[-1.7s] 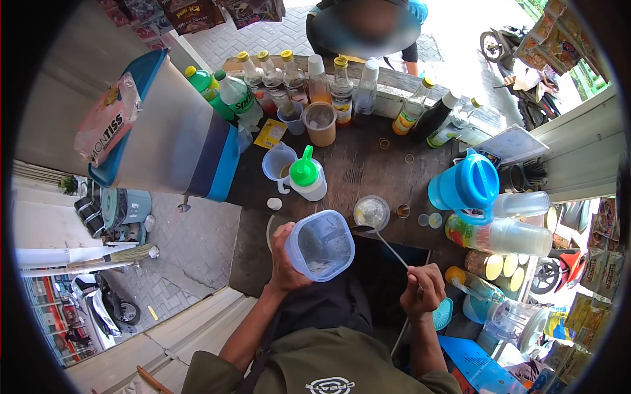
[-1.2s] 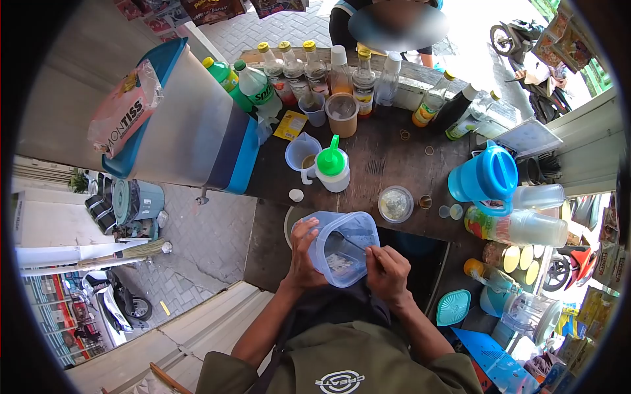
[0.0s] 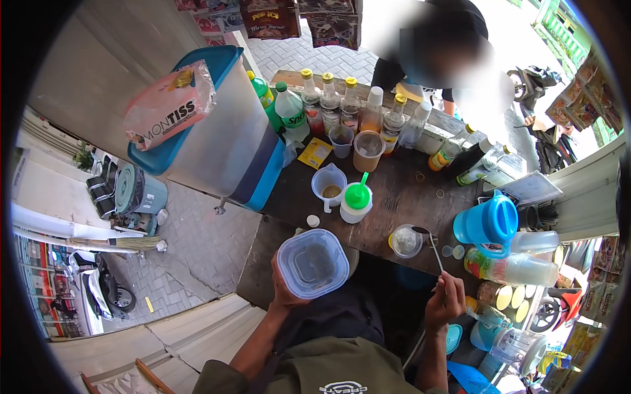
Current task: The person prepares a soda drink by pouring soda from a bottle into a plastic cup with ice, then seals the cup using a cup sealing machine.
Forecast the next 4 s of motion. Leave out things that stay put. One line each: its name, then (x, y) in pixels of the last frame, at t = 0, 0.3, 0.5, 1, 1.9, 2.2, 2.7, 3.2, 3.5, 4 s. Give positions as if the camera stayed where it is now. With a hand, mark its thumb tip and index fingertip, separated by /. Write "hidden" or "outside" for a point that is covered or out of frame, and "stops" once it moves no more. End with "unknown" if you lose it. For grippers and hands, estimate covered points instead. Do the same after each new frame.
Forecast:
translucent blue ice container: (313, 263) (283, 246) (272, 227) (277, 203) (277, 195) stops
long metal spoon: (433, 247) (340, 237) (286, 233) (277, 195) stops
green BIG soda bottle: (264, 96) (264, 96) (264, 96) hidden hidden (241, 39) (213, 12) (229, 258) (339, 315) (353, 347)
yellow bottle cap: (249, 75) hidden hidden hidden hidden hidden outside (112, 267) (342, 353) hidden
left hand: (324, 288)/(291, 251) (299, 267)/(258, 237) (285, 248)/(245, 220) (286, 220)/(249, 193) (236, 274)/(215, 271) (241, 275)/(227, 271) (257, 273)/(255, 266) (257, 333)/(236, 200) (345, 337)/(341, 294) (341, 360)/(379, 338)
right hand: (444, 278)/(444, 272) (366, 270)/(370, 266) (282, 234)/(285, 232) (288, 154)/(291, 148) (243, 71)/(248, 69) (240, 30)/(248, 20) outside (136, 254)/(135, 231) (319, 335)/(368, 353) (355, 380)/(392, 376)

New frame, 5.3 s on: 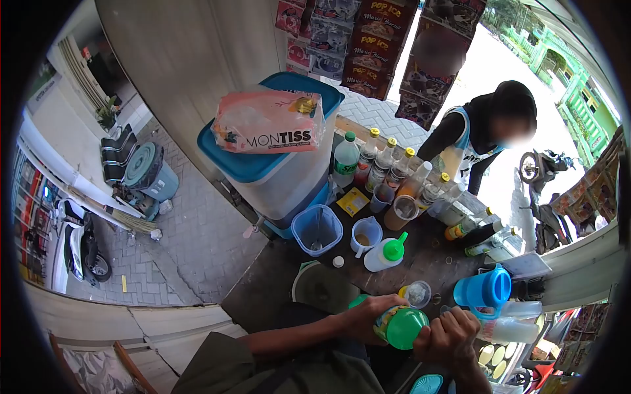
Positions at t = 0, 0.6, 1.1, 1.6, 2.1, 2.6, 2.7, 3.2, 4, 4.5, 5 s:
green BIG soda bottle: (396, 324) (397, 337) (400, 343) (420, 327) (416, 333) (404, 315) (408, 317) (425, 324) (417, 333) (404, 335) (405, 334)
left hand: (395, 335)/(407, 304) (384, 352)/(411, 323) (388, 356)/(413, 332) (402, 342)/(414, 317) (389, 345)/(408, 310) (408, 334)/(417, 303) (410, 334)/(421, 305) (427, 339)/(439, 312) (409, 335)/(420, 317) (402, 327)/(407, 315) (401, 326)/(407, 315)
right hand: (424, 325)/(441, 338) (416, 347)/(439, 342) (415, 343)/(435, 348) (426, 357)/(441, 341) (436, 357)/(455, 340) (449, 341)/(456, 341) (451, 339)/(460, 340) (406, 342)/(444, 325) (397, 334)/(420, 334) (392, 340)/(413, 334) (394, 341)/(414, 335)

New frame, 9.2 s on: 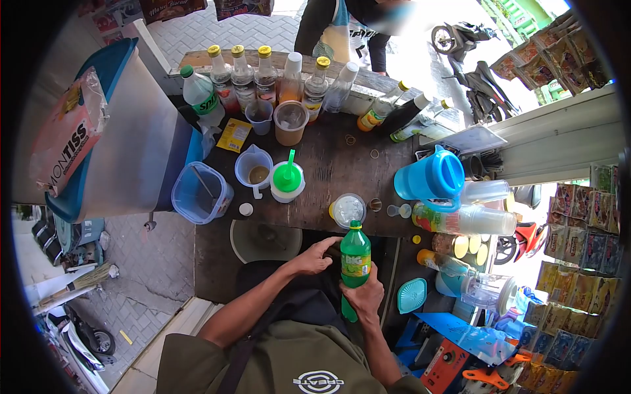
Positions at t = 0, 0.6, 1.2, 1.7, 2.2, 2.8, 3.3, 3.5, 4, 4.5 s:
green BIG soda bottle: (355, 264) (359, 260) (177, 114) (214, 118) (199, 127) (205, 132) (207, 134) stops
clear plastic cup with ice: (348, 211) (348, 211) (348, 211) (348, 211) (348, 211) (348, 211) (348, 211) (348, 211) (348, 211) (379, 261)
grey sliding tray of cup sealer: hidden hidden hidden hidden (423, 351) (406, 353) stops
left hand: (328, 261)/(345, 239) (354, 270)/(353, 237) (214, 113)/(169, 56) (227, 119)/(197, 97) (207, 123)/(188, 102) (210, 130)/(190, 107) (213, 142)/(181, 114) (193, 154)/(169, 133) (333, 185)/(337, 198) (395, 232)/(379, 244)
right hand: (345, 280)/(367, 263) (340, 273)/(369, 257) (189, 185)/(270, 125) (385, 339)/(389, 340) (415, 355)/(415, 350) (381, 356)/(382, 353) (376, 358)/(376, 351) (373, 351)/(372, 341) (376, 208)/(359, 204) (406, 278)/(390, 269)

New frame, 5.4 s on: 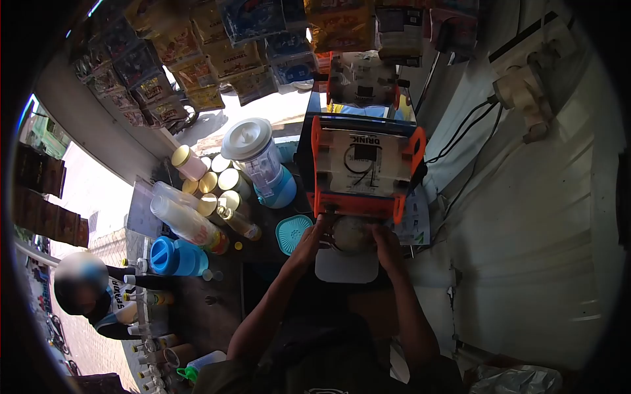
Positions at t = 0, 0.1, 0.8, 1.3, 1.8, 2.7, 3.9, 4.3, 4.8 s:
grey sliding tray of cup sealer: (346, 258) (346, 258) (346, 258) (348, 241) (352, 224) hidden hidden hidden hidden
black-handled lever of cup sealer: (443, 37) (443, 37) (443, 37) (443, 37) (443, 37) (443, 37) (442, 38) (447, 242) (417, 270)
left hand: (319, 214)/(333, 223) (319, 215)/(332, 223) (330, 86)/(322, 76) (339, 102)/(330, 50) (333, 107)/(323, 71) (337, 102)/(330, 62) (311, 121)/(311, 131) (310, 121)/(309, 130) (322, 123)/(315, 130)
right hand: (376, 225)/(368, 227) (372, 228)/(368, 229) (360, 298)/(366, 292) (352, 269)/(344, 270) (356, 223)/(347, 230) (307, 186)/(342, 137) (433, 18)/(438, 20) (459, 256)/(435, 248) (407, 288)/(404, 274)

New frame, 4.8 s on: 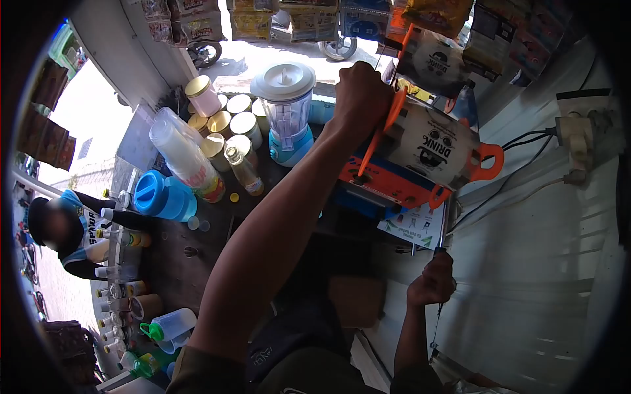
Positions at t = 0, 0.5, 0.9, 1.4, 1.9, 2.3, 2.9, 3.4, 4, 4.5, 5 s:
clear plastic cup with ice: (365, 208) (365, 208) (365, 208) (365, 208) (363, 215) (362, 215) (335, 252) (188, 331) (168, 285) (178, 299) (178, 299)
black-handled lever of cup sealer: (440, 271) (538, 79) (524, 61) (524, 61) (524, 61) (524, 61) (524, 61) hidden hidden hidden hidden
left hand: (389, 87)/(377, 91) (425, 72)/(418, 55) (387, 158)/(407, 92) (288, 207)/(282, 182) (361, 240)/(350, 201) (369, 238)/(348, 191) (356, 262)/(329, 211) (199, 339)/(167, 313) (177, 278)/(159, 287) (208, 304)/(190, 312) outside
right hand: (431, 288)/(425, 272) (559, 109)/(552, 82) (371, 204)/(367, 201) (356, 254)/(350, 255) (339, 269)/(332, 270) (352, 233)/(357, 229) (351, 247)/(357, 243) (354, 269)/(349, 264) (270, 270)/(273, 244) outside unknown

